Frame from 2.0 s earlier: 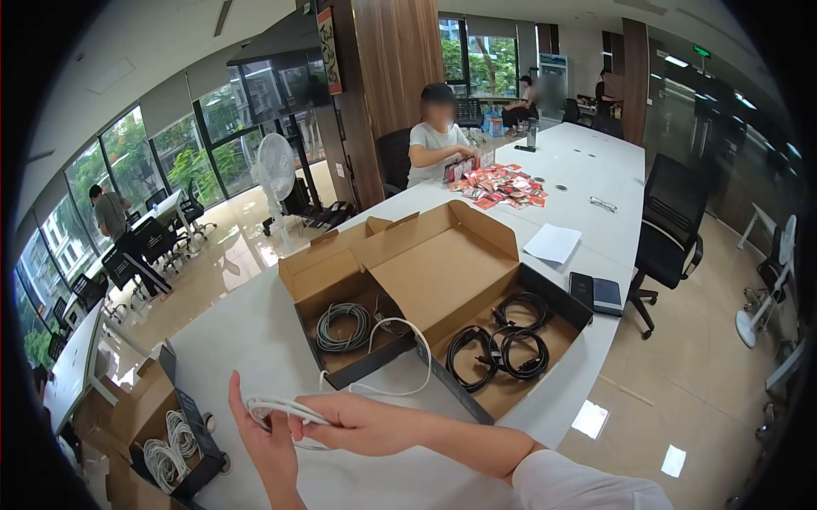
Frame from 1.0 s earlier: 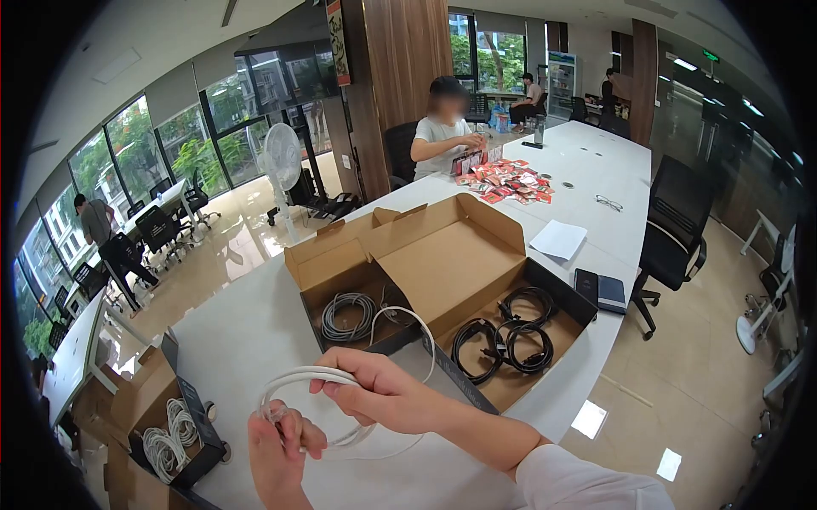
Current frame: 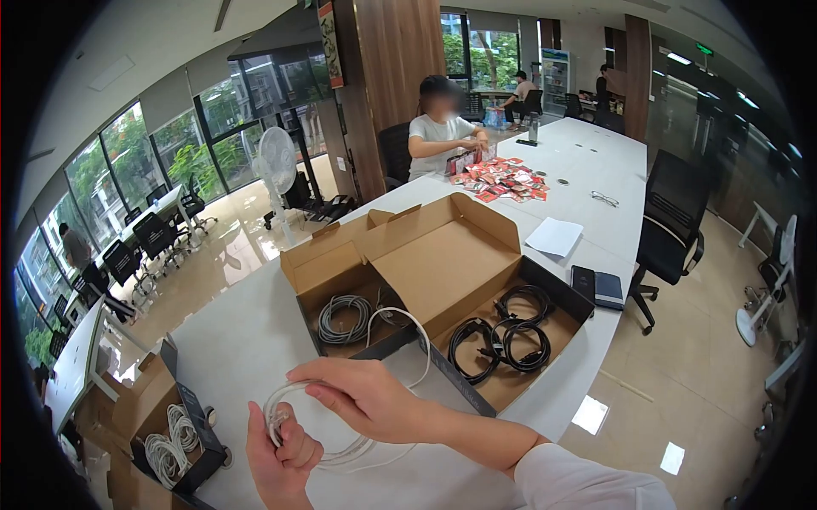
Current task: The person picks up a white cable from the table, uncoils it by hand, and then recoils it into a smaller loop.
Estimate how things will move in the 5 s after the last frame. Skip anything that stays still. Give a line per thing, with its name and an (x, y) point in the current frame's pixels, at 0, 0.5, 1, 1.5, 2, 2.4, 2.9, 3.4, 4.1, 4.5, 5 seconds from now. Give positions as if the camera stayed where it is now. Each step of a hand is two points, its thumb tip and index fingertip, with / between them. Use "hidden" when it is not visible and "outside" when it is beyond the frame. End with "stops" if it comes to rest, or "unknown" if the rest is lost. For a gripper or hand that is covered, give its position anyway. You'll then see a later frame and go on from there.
white cable: (319, 421) (355, 402) (403, 374) (260, 346) (219, 356) (312, 358) (316, 383) (310, 394) (324, 388) (271, 342) (303, 357)

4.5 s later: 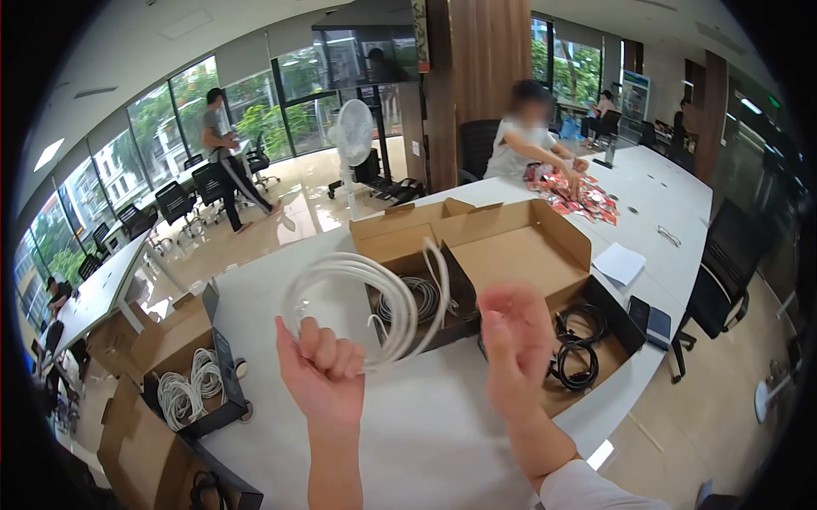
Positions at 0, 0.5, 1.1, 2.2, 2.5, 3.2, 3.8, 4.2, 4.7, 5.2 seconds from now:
white cable: (354, 309) (389, 331) (403, 396) (410, 403) (391, 397) (406, 386) (415, 385) (431, 373) (302, 320) (363, 321)
left hand: (276, 320)/(305, 356) (315, 318)/(337, 362) (401, 382)/(400, 388) (395, 368)/(368, 394) (376, 349)/(362, 379) (394, 352)/(375, 333) (418, 369)/(419, 365) (390, 354)/(394, 394) (231, 330)/(270, 362) (290, 311)/(315, 348)
right hand: (496, 307)/(479, 302) (456, 364)/(485, 258) (406, 430)/(413, 321) (417, 426)/(399, 344) (405, 424)/(383, 365) (414, 403)/(405, 355) (423, 393)/(422, 360) (439, 365)/(428, 340) (431, 398)/(431, 395) (434, 310)/(427, 281)

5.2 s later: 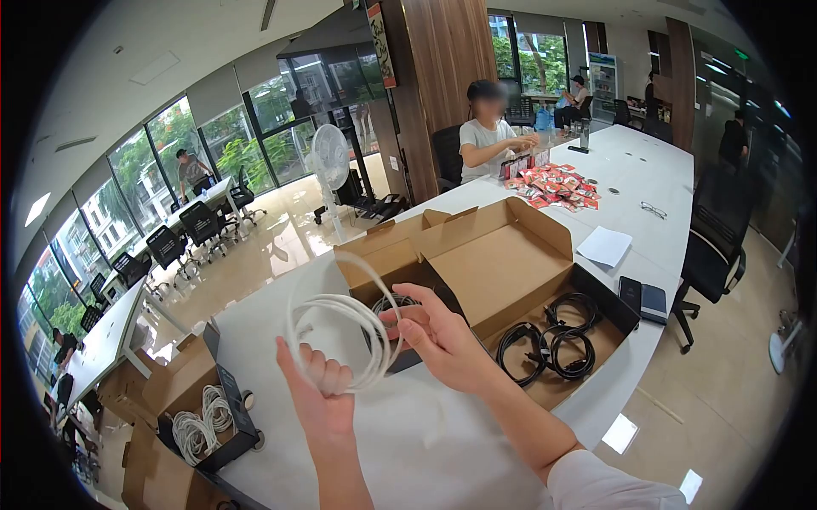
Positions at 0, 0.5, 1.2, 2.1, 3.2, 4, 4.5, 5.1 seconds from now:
white cable: (341, 340) (369, 343) (398, 357) (356, 360) (374, 352) (372, 361) (362, 364) (380, 368)
left hand: (276, 339)/(303, 370) (312, 336)/(337, 380) (409, 375)/(411, 399) (277, 361)/(299, 385) (297, 374)/(338, 386) (294, 387)/(333, 369) (289, 387)/(311, 363) (335, 420)/(361, 423)
right hand: (403, 323)/(395, 296) (402, 328)/(403, 299) (413, 326)/(417, 306) (383, 400)/(383, 299) (402, 393)/(411, 275) (403, 404)/(410, 279) (402, 393)/(397, 290) (394, 378)/(395, 310)

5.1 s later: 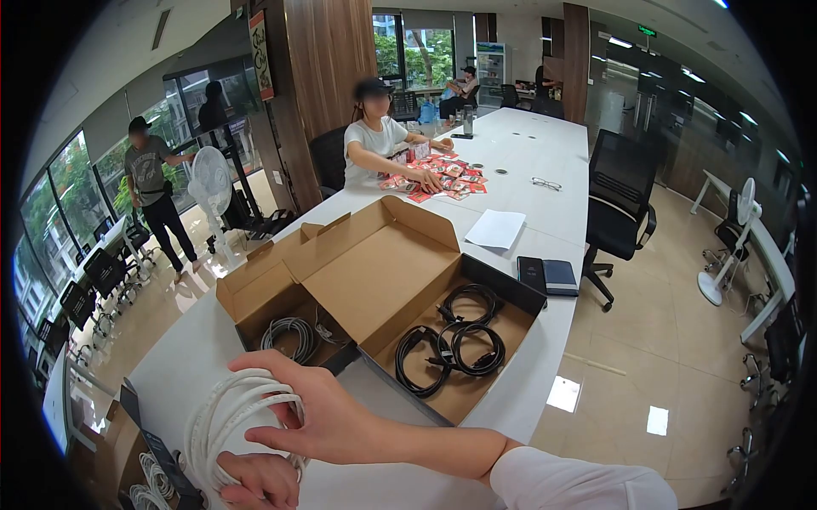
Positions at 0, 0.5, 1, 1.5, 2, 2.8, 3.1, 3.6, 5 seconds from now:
white cable: (240, 427) (238, 424) (200, 417) (203, 414) (204, 415) (211, 410) (211, 411) (204, 410) (211, 416)
left hand: (211, 489)/(248, 483) (197, 475)/(241, 477) (159, 455)/(195, 461) (162, 451)/(201, 462) (164, 455)/(202, 465) (168, 451)/(207, 458) (168, 450)/(208, 456) (165, 457)/(203, 464) (166, 466)/(208, 476)
right hand: (259, 434)/(237, 362) (257, 426)/(242, 365) (265, 420)/(256, 312) (278, 395)/(288, 277) (331, 336)/(337, 260) (314, 342)/(330, 268) (300, 367)/(317, 271) (268, 450)/(248, 425) (250, 448)/(253, 390)

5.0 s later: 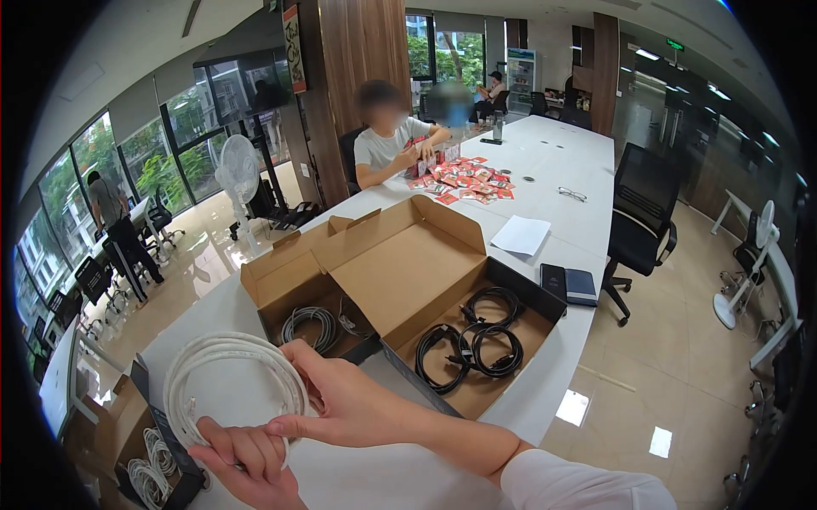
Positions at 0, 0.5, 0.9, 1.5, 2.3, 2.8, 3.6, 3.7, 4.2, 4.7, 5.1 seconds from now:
white cable: (236, 393) (211, 384) (215, 382) (237, 387) (259, 414) (240, 413) (230, 430) (237, 433) (245, 406) (252, 381) (264, 399)
left hand: (182, 440)/(224, 453) (165, 411)/(191, 425) (173, 399)/(185, 417) (191, 408)/(217, 427) outside/(338, 497) outside/(297, 503) (211, 496)/outside outside (268, 447)/(254, 441) (200, 433)/(181, 395) (249, 434)/(188, 378)
right hand: (274, 427)/(282, 370) (278, 408)/(270, 397) (284, 425)/(252, 400) (295, 449)/(263, 418) (275, 410)/(293, 426) (275, 413)/(291, 422) (269, 436)/(307, 439) (273, 436)/(312, 437) (284, 401)/(306, 408) (292, 392)/(314, 398) (294, 422)/(322, 414)

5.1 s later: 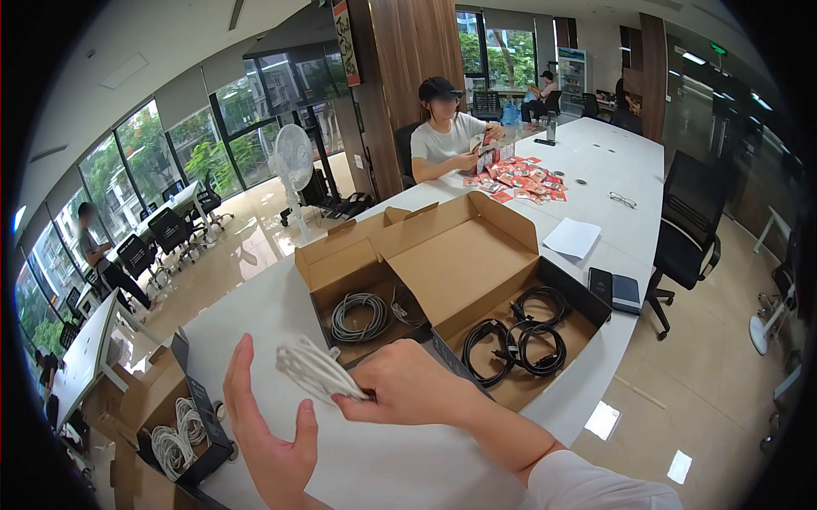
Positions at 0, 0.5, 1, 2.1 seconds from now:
white cable: (319, 374) (331, 416) (348, 427) (262, 472)
left hand: (302, 406)/(247, 347) (328, 423)/(307, 388) (344, 442)/(325, 432) (266, 470)/(229, 458)
right hand: (346, 398)/(374, 393) (352, 430)/(395, 413) (372, 432)/(414, 412) (285, 474)/(278, 462)

